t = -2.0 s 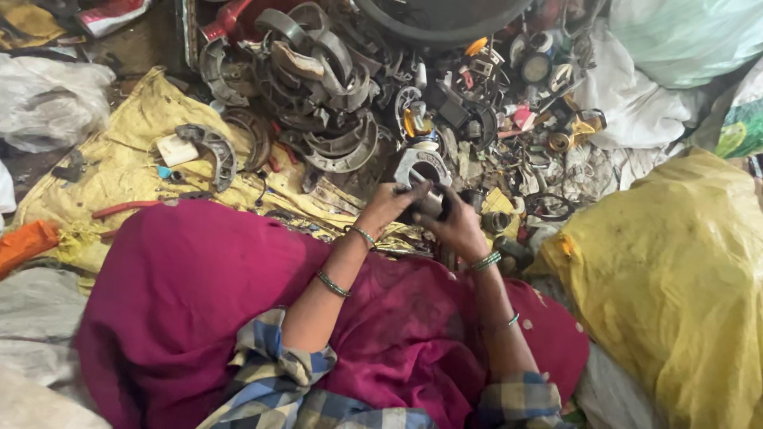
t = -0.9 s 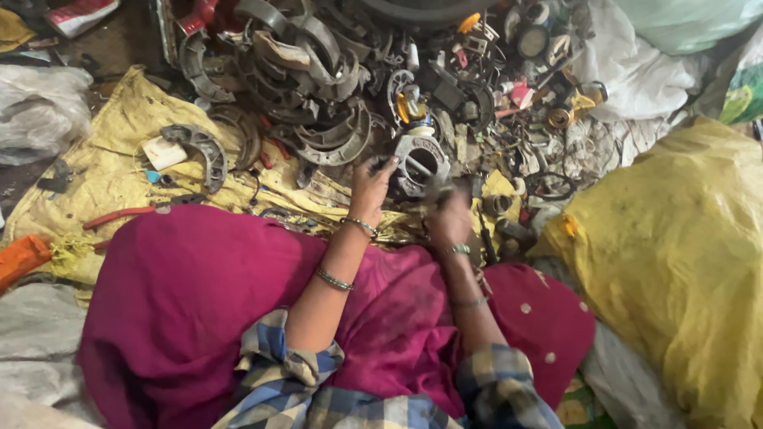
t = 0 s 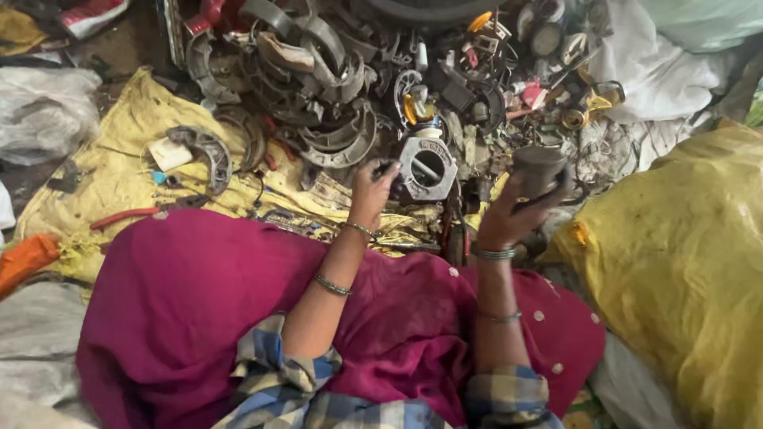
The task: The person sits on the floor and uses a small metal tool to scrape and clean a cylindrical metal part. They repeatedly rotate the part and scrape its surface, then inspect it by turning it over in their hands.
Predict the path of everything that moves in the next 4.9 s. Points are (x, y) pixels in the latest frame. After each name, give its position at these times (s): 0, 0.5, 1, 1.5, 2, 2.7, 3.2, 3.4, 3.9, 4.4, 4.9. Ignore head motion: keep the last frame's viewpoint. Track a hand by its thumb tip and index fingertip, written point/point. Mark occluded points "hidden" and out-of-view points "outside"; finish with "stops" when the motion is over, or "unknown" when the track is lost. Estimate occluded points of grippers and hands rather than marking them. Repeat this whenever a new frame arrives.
cylindrical metal piston: (538, 170) (531, 175) (502, 177) (489, 175) (463, 179) (465, 176) (469, 200) (469, 203) (466, 201) (466, 196) (524, 190)
small steel pin: hidden hidden hidden hidden hidden hidden (478, 216) (477, 219) (460, 215) (450, 225) (441, 234)
left hand: (396, 166)/(390, 163) (397, 168)/(396, 167) (396, 169)/(396, 168) (395, 169)/(395, 168) (398, 169)/(395, 170) (410, 178)/(397, 172) (456, 199)/(453, 176) (463, 207)/(458, 182) (460, 199)/(454, 183) (462, 213)/(452, 211) (430, 237)/(427, 233)
right hand: (517, 174)/(559, 166) (498, 176)/(532, 167) (485, 176)/(518, 169) (482, 168)/(483, 165) (440, 178)/(476, 161) (469, 183)/(467, 172) (493, 195)/(462, 190) (491, 201)/(462, 195) (494, 196)/(467, 190) (486, 205)/(473, 193) (549, 191)/(528, 187)

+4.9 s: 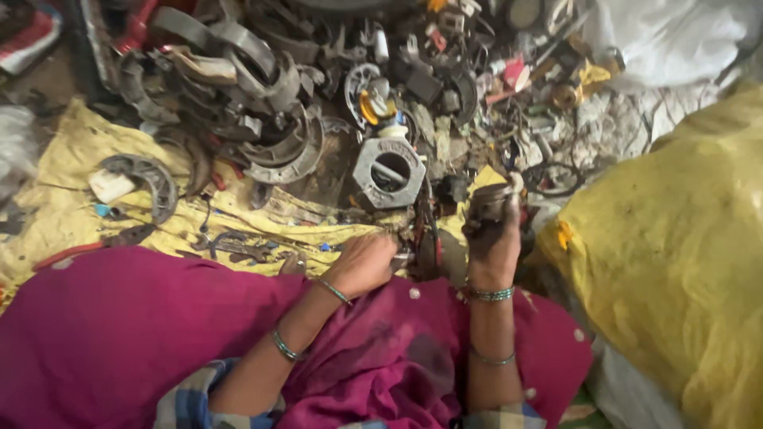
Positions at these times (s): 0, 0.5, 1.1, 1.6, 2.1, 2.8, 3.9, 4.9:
cylindrical metal piston: (489, 204) (461, 200) (433, 224) (425, 222) (422, 223) (428, 223) (416, 230) (415, 235)
left hand: (389, 262)/(387, 257) (431, 99)/(397, 11) (418, 228)/(414, 207) (409, 228)/(411, 212) (404, 226)/(398, 214) (393, 223)/(388, 207) (404, 251)/(411, 198) (409, 264)/(404, 204)
right hand: (516, 205)/(494, 199) (491, 198)/(463, 191) (456, 213)/(422, 216) (449, 220)/(419, 216) (443, 222)/(417, 223) (453, 216)/(422, 218) (442, 224)/(424, 221) (428, 250)/(417, 215)

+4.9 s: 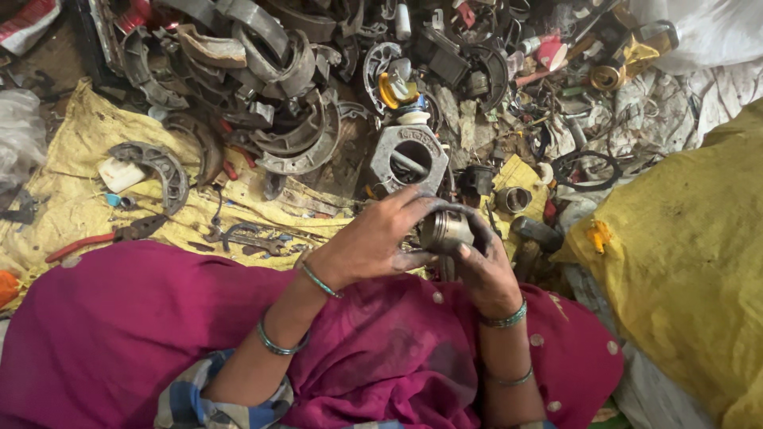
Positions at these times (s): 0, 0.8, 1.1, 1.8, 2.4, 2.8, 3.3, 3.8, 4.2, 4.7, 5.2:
cylindrical metal piston: (447, 231) (462, 230) (461, 233) (460, 244) (451, 244) (450, 230) (448, 219) (451, 220) (447, 218) (441, 223) (427, 230)
left hand: (440, 262)/(438, 197) (449, 258)/(456, 200) (449, 257)/(446, 206) (444, 279)/(454, 212) (424, 268)/(431, 210) (443, 248)/(431, 215) (448, 250)/(442, 194) (453, 248)/(446, 199) (442, 231)/(434, 199) (425, 238)/(423, 211) (420, 255)/(411, 226)
right hand: (461, 249)/(450, 208) (470, 253)/(454, 220) (465, 261)/(460, 207) (457, 273)/(462, 215) (443, 275)/(448, 214) (471, 251)/(456, 205) (472, 226)/(459, 205) (473, 230)/(461, 205) (464, 227)/(453, 205) (452, 227)/(444, 208) (436, 239)/(437, 216)

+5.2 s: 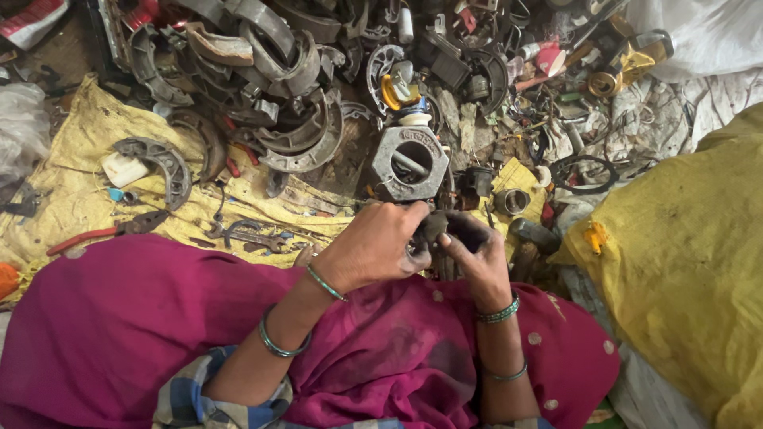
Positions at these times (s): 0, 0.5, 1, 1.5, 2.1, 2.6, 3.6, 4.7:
cylindrical metal piston: (434, 230) (454, 232) (455, 228) (439, 230) (451, 234) (462, 239) (455, 230) (458, 231)
left hand: (426, 254)/(418, 225) (422, 236)/(438, 214) (446, 252)/(440, 215) (433, 258)/(423, 225) (430, 240)/(440, 215) (447, 260)/(441, 228) (432, 250)/(443, 205) (454, 255)/(457, 195)
right hand: (443, 239)/(443, 217) (472, 233)/(458, 216) (472, 230)/(464, 211) (448, 245)/(453, 214) (468, 240)/(460, 215) (491, 232)/(471, 217) (467, 222)/(459, 210) (486, 217)/(463, 211)

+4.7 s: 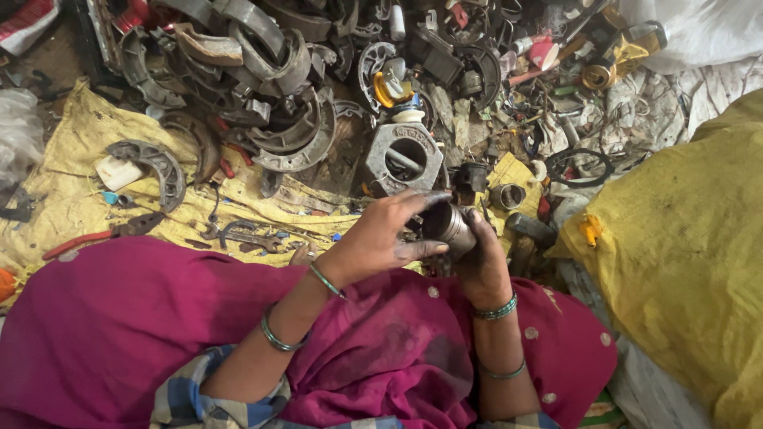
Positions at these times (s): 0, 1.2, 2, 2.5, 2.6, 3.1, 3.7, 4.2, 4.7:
cylindrical metal piston: (449, 229) (441, 223) (445, 228) (445, 223) (445, 222) (438, 219) (440, 203) (434, 208) (444, 213)
left hand: (445, 253)/(447, 193) (434, 233)/(430, 196) (433, 255)/(445, 198) (430, 236)/(432, 195) (428, 233)/(434, 193) (420, 219)/(431, 192) (433, 221)/(436, 181) (420, 221)/(436, 184) (424, 215)/(433, 195)
right hand: (478, 215)/(455, 209) (438, 250)/(453, 205) (452, 256)/(457, 199) (437, 254)/(455, 202) (437, 254)/(457, 203) (432, 245)/(451, 198) (479, 211)/(462, 196) (424, 239)/(440, 218) (436, 236)/(439, 217)

